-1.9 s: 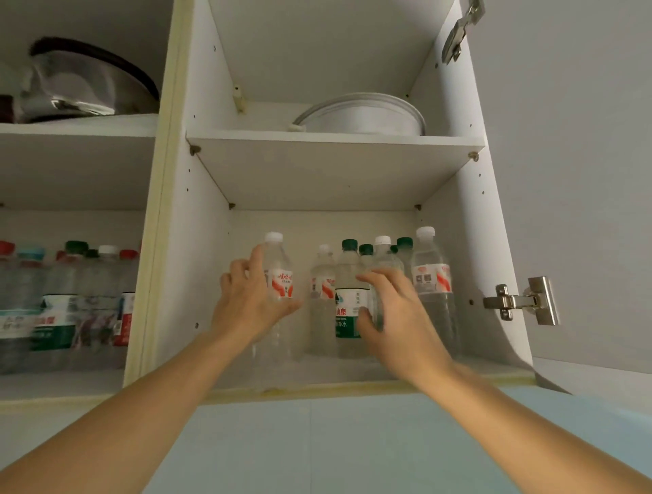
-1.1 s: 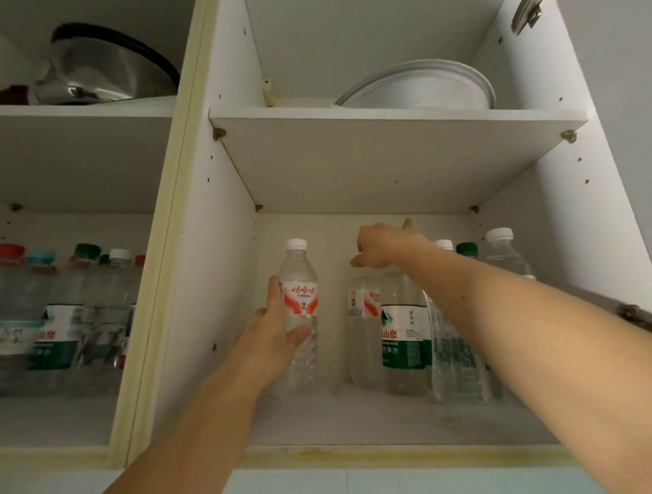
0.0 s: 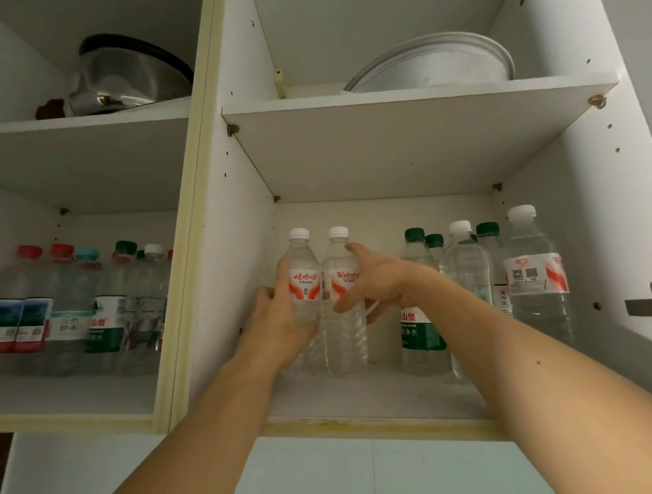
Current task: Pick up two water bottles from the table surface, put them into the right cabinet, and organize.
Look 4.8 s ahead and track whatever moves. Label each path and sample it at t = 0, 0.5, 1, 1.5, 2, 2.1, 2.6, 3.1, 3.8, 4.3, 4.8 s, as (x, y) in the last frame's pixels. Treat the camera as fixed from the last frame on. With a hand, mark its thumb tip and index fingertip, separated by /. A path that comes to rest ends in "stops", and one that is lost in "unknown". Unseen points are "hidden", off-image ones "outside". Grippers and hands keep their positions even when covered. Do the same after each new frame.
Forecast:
white-capped water bottle with red label: (301, 300) (300, 299) (294, 304) (297, 305) (294, 304) (294, 303) (291, 301) stops
white-capped water bottle with red Wahaha label: (343, 301) (333, 301) (331, 303) (327, 304) (324, 303) (323, 304) (318, 304) stops
clear unlabelled bottle with white cap: (470, 295) (470, 295) (470, 295) (470, 295) (470, 295) (470, 295) (470, 295) (470, 295) (470, 295) (466, 301) (456, 303)
left hand: (325, 319)/(289, 252) (318, 321)/(292, 259) (297, 344)/(301, 252) (299, 334)/(301, 256) (290, 332)/(292, 256) (291, 327)/(289, 257) (286, 324)/(288, 260) (288, 316)/(292, 257) (431, 291)/(394, 250) (432, 307)/(411, 284) (423, 305)/(399, 282)
right hand: (338, 312)/(336, 248) (322, 316)/(334, 255) (330, 335)/(348, 253) (324, 337)/(343, 255) (321, 337)/(339, 258) (320, 337)/(338, 260) (318, 333)/(324, 255) (319, 327)/(325, 255) (451, 256)/(456, 221) (459, 259)/(463, 226) (439, 320)/(462, 241)

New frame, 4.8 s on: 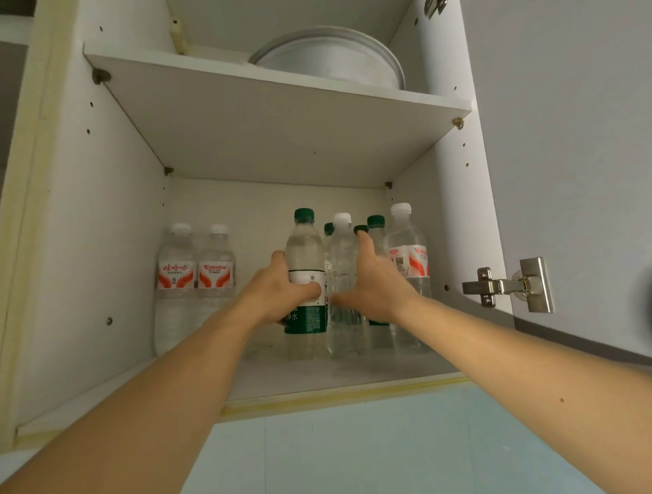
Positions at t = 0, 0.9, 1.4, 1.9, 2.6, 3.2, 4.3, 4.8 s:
green-capped water bottle with green label: (306, 284) (262, 288) (257, 288) (252, 289) (253, 289) (255, 284) stops
clear unlabelled bottle with white cap: (345, 285) (300, 286) (292, 288) (283, 289) (283, 289) (298, 288) stops
white-capped water bottle with red QR-code label: (410, 277) (410, 277) (410, 277) (410, 277) (410, 277) (410, 277) (356, 278) (220, 281)
left hand: (317, 288)/(297, 266) (273, 312)/(247, 239) (267, 324)/(270, 238) (260, 320)/(262, 246) (255, 321)/(262, 248) (270, 293)/(270, 256) (377, 244)/(351, 231) (247, 231)/(221, 210)
right hand: (329, 301)/(354, 229) (309, 312)/(297, 232) (300, 326)/(283, 243) (290, 324)/(278, 244) (285, 323)/(280, 245) (333, 269)/(332, 226) (345, 312)/(358, 274) (336, 275)/(357, 249)

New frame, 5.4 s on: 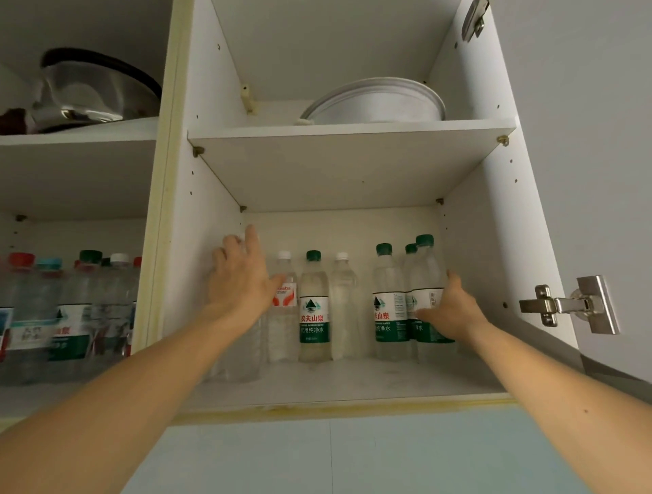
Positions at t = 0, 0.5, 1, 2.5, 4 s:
green-capped water bottle with green label: (389, 301) (390, 303) (389, 302) (375, 304) (373, 304)
green-capped water bottle with green label: (431, 299) (445, 300) (454, 297) (451, 301) (437, 301)
left hand: (288, 274)/(249, 227) (400, 305)/(390, 248) (415, 330)/(406, 271) (385, 333)/(378, 265) (379, 330)/(374, 264)
right hand: (415, 315)/(443, 276) (435, 312)/(454, 287) (439, 307)/(449, 246) (456, 311)/(429, 260) (409, 322)/(420, 288)

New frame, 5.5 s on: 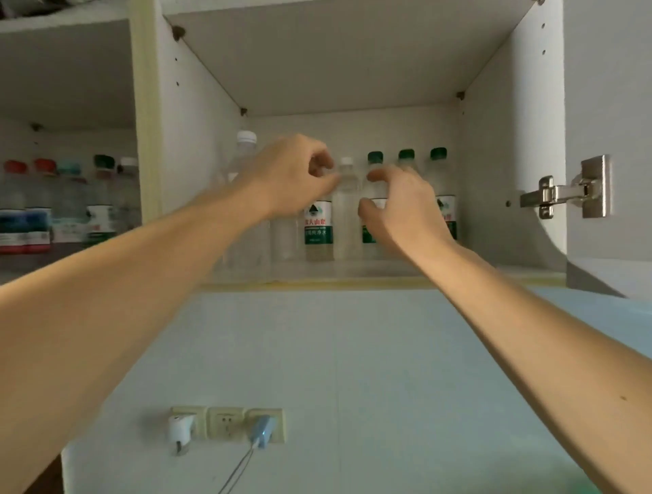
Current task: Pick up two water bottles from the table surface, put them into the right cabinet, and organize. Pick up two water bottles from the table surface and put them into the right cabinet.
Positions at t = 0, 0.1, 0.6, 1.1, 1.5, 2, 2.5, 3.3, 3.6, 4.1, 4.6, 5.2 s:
green-label water bottle with yellow neck ring: hidden hidden outside outside outside outside outside outside outside outside (205, 423) (238, 178)
green-capped water bottle with green label: hidden hidden outside outside outside outside outside outside outside outside (333, 479) (363, 175)
left hand: (345, 172)/(332, 167) (325, 189)/(315, 190) (216, 435)/(230, 416) outside outside outside outside outside outside outside (243, 464)/(243, 408) (263, 212)/(256, 193)
right hand: (364, 197)/(369, 171) (340, 215)/(346, 192) (278, 477)/(291, 445) outside outside outside outside outside outside outside outside/(359, 442) (330, 215)/(369, 190)

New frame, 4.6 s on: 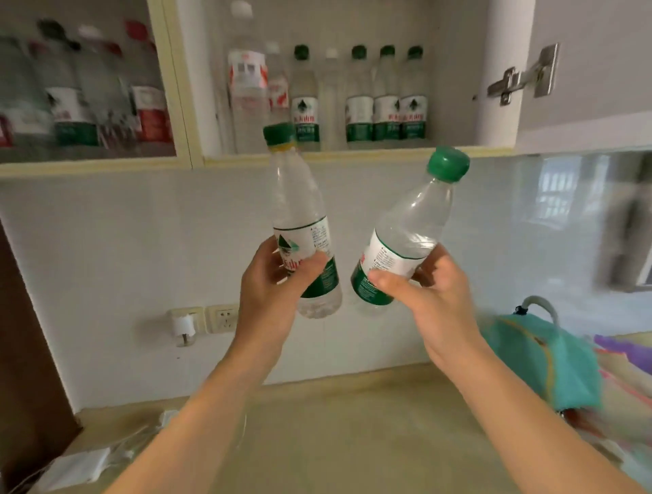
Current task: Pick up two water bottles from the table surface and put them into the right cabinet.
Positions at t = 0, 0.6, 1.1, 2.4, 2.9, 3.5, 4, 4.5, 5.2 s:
green-label water bottle with yellow neck ring: (303, 224) (288, 39) (312, 82) (308, 93) stops
green-capped water bottle with green label: (405, 232) (395, 52) (357, 85) (363, 95) stops
green-capped water bottle with red label: outside outside outside outside outside outside outside outside (334, 484)
left hand: (323, 258)/(305, 236) (310, 71)/(293, 56) (327, 87)/(313, 84) (222, 347)/(230, 371) outside outside outside outside outside/(274, 458)
right hand: (373, 279)/(392, 245) (367, 77)/(391, 60) (340, 87)/(352, 87) (289, 399)/(295, 415) outside outside outside outside outside/(332, 454)

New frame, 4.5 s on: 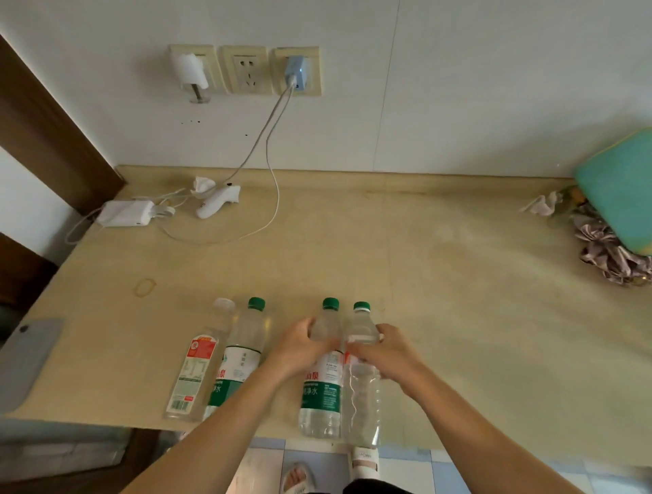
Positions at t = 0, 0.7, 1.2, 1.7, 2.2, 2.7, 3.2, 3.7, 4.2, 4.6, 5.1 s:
green-capped water bottle with green label: (323, 369) (316, 280) (309, 284) (312, 279) (316, 250) hidden hidden hidden hidden hidden hidden
green-capped water bottle with red label: (362, 374) (371, 281) (366, 283) (369, 283) (392, 257) hidden hidden hidden hidden hidden hidden
left hand: (344, 333)/(318, 313) (327, 289)/(304, 247) (324, 300)/(297, 259) (331, 311)/(304, 279) (339, 284)/(317, 254) outside unknown
right hand: (345, 348)/(361, 338) (350, 296)/(370, 255) (348, 302)/(369, 256) (351, 322)/(361, 283) (362, 298)/(384, 266) outside unknown

